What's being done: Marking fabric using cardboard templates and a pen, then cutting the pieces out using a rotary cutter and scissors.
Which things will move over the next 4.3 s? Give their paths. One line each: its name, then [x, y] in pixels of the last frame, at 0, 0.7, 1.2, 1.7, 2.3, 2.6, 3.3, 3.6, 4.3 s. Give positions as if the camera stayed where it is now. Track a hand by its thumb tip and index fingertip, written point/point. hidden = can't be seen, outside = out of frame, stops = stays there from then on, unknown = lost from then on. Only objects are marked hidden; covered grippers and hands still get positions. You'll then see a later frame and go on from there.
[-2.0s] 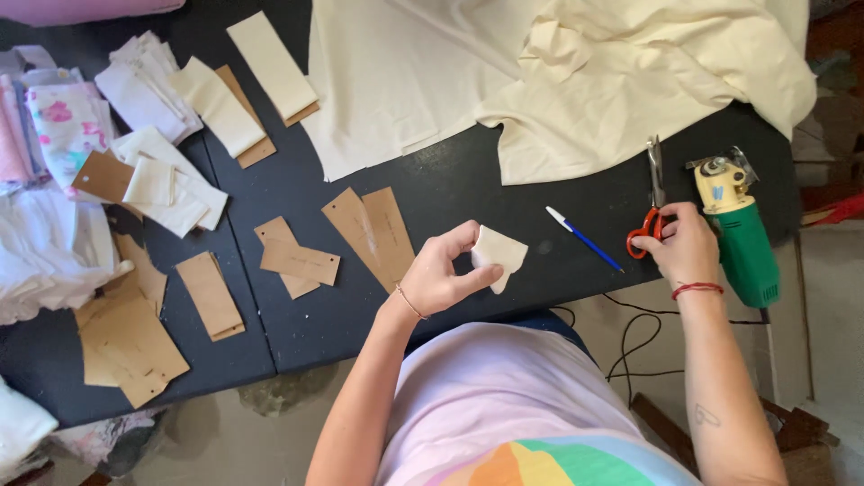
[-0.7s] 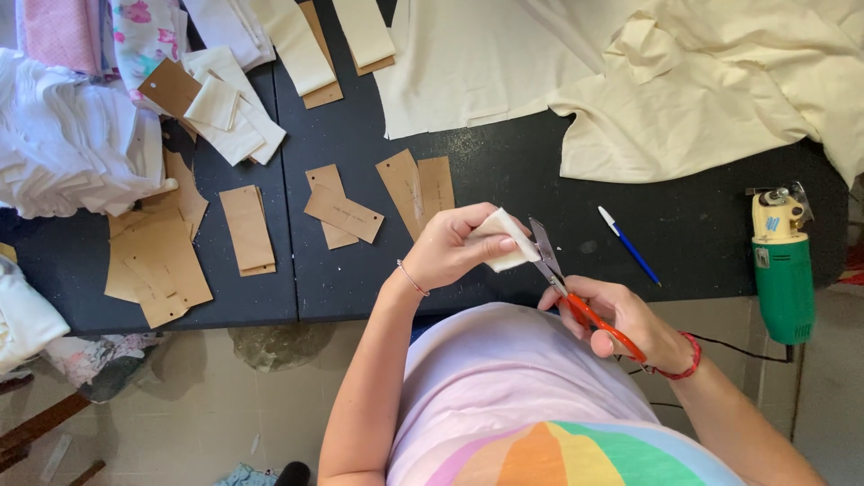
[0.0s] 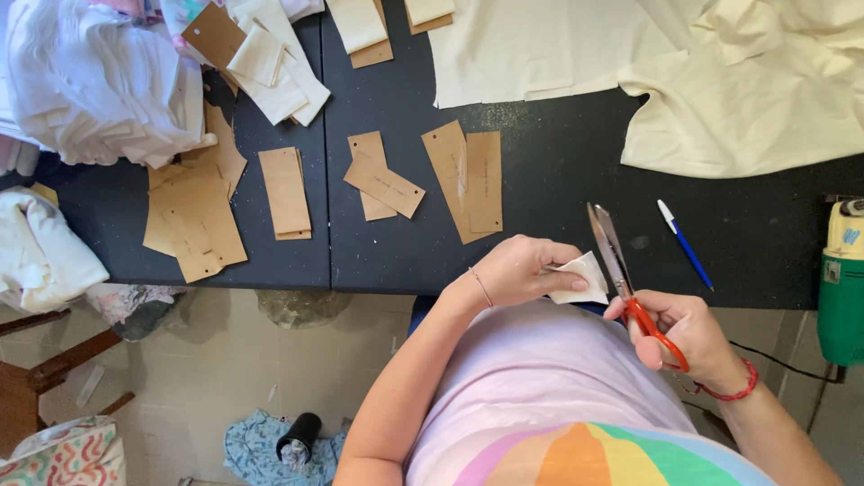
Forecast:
orange-handled scissors: [630, 297] [612, 238] [600, 227] [611, 238] [632, 222] [645, 212] [659, 77] [631, 190] [554, 237]
small folded cream fabric piece: [578, 279] [497, 185] [335, 95] [269, 65] stops
large cream fabric sheet: [661, 70] [661, 70] [661, 70] [661, 70] [661, 70] [702, 54] [708, 33] [703, 33] [498, 53]
tiny cream fabric scrap: hidden hidden hidden hidden hidden hidden hidden [564, 96] [270, 310]
left hand: [585, 282]/[571, 285] [492, 170]/[465, 134] [298, 72]/[278, 55] [422, 75]/[418, 72] [593, 104]/[584, 82] [598, 97]/[591, 85] [600, 90]/[595, 88] [556, 103]/[551, 84] [267, 316]/[268, 316]
right hand: [627, 342]/[612, 318] [618, 274]/[621, 249] [614, 275]/[619, 248] [621, 289]/[627, 260] [622, 288]/[632, 251] [627, 280]/[624, 252] [622, 138]/[616, 146] [596, 250]/[610, 228] [587, 265]/[593, 237]

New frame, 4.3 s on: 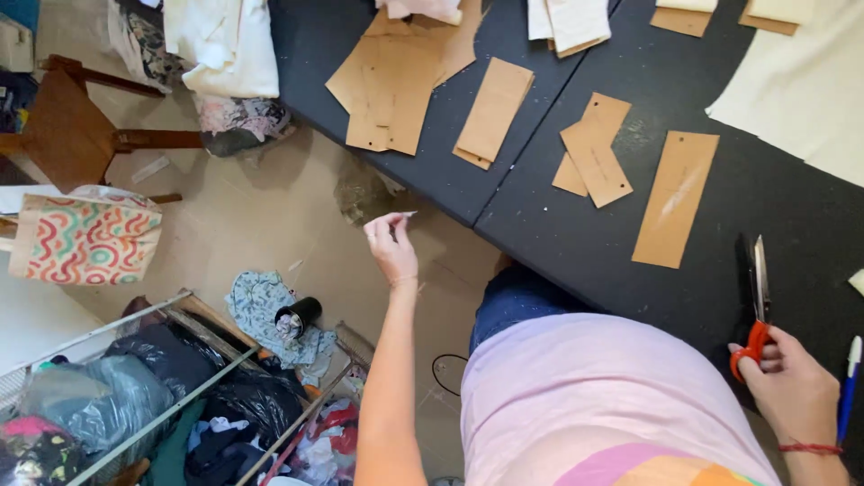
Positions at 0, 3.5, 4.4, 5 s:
orange-handled scissors: [759, 317] [718, 329] stops
large cream fabric sheet: [803, 94] outside outside outside
left hand: [399, 219]/[400, 220] outside [836, 50]/[834, 37] [798, 193]/[842, 146]
right hand: [736, 353]/[759, 330] outside outside outside

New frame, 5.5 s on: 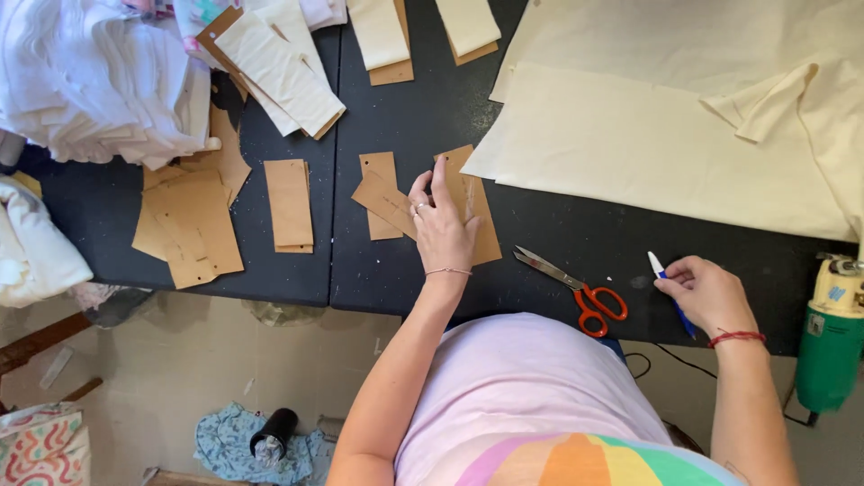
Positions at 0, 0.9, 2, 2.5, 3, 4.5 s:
blue pen with white cap: [671, 293] [662, 177] hidden outside [715, 82] [603, 81]
cardboard template with white streak: [470, 205] [547, 111] [415, 63] [415, 63] [415, 63] [557, 76]
large cream fabric sheet: [682, 121] [682, 121] [768, 41] [722, 49] [717, 41] [696, 34]
left hand: [480, 218]/[437, 162] [532, 140]/[526, 94] [550, 71]/[547, 60] outside [611, 114]/[623, 61] [516, 98]/[515, 79]
right hand: [660, 284]/[666, 281] [632, 185]/[637, 172] unknown

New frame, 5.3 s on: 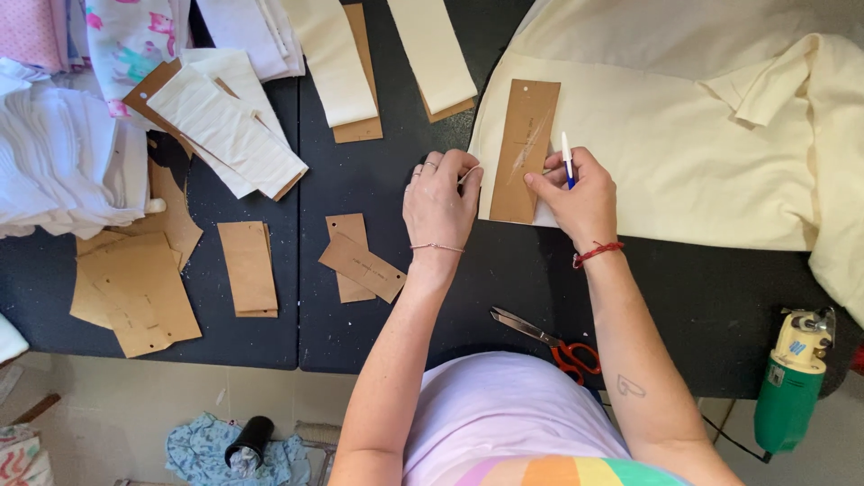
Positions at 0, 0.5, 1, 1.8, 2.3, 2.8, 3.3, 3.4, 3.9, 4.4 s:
blue pen with white cap: [568, 169] [762, 150] [763, 239] [768, 221] [704, 124] [549, 204] [546, 197] stops
cardboard template with white streak: [525, 151] [701, 53] [701, 53] [701, 53] [704, 56] [525, 175] stops
large cream fabric sheet: [675, 132] [720, 133] [718, 139] [694, 140] [679, 142] stops
left hand: [478, 175]/[470, 169] [482, 171]/[475, 178] [507, 202]/[494, 205] [494, 228]/[499, 215] [528, 169]/[501, 105] [478, 223]/[469, 184] [465, 205]/[445, 181] [466, 205]/[446, 186] [467, 203]/[449, 191] [497, 215]/[497, 211]
right hand: [532, 179]/[549, 170] [726, 147]/[731, 132] [736, 233]/[745, 235] [721, 209]/[746, 203] [684, 95]/[722, 84] [535, 204]/[549, 182] [528, 195]/[544, 174] stops

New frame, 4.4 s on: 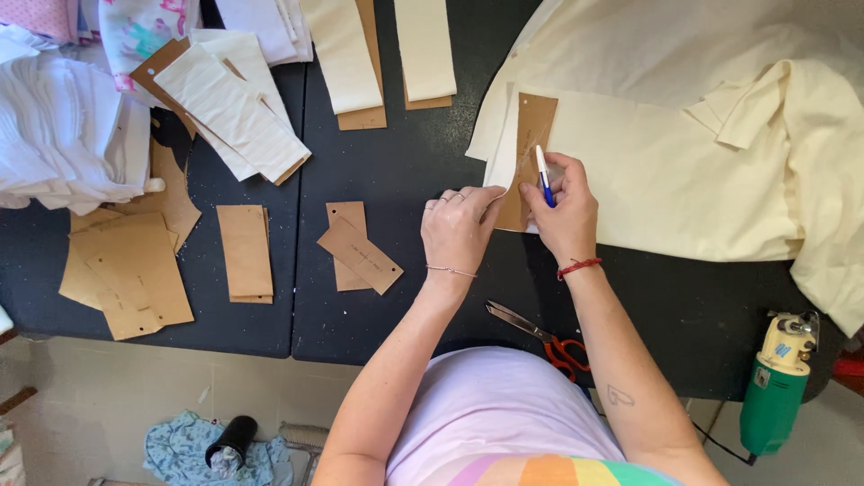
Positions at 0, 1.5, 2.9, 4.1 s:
blue pen with white cap: [545, 186] [515, 164] [610, 87] [618, 313]
cardboard template with white streak: [528, 161] [517, 150] [525, 137] [521, 161]
large cream fabric sheet: [672, 138] [687, 126] stops
left hand: [499, 202]/[499, 197] [521, 224]/[524, 205] [524, 165]/[546, 122] [512, 230]/[534, 174]
right hand: [529, 186]/[549, 159] [504, 177]/[501, 177] [598, 80]/[597, 79] [603, 308]/[620, 337]

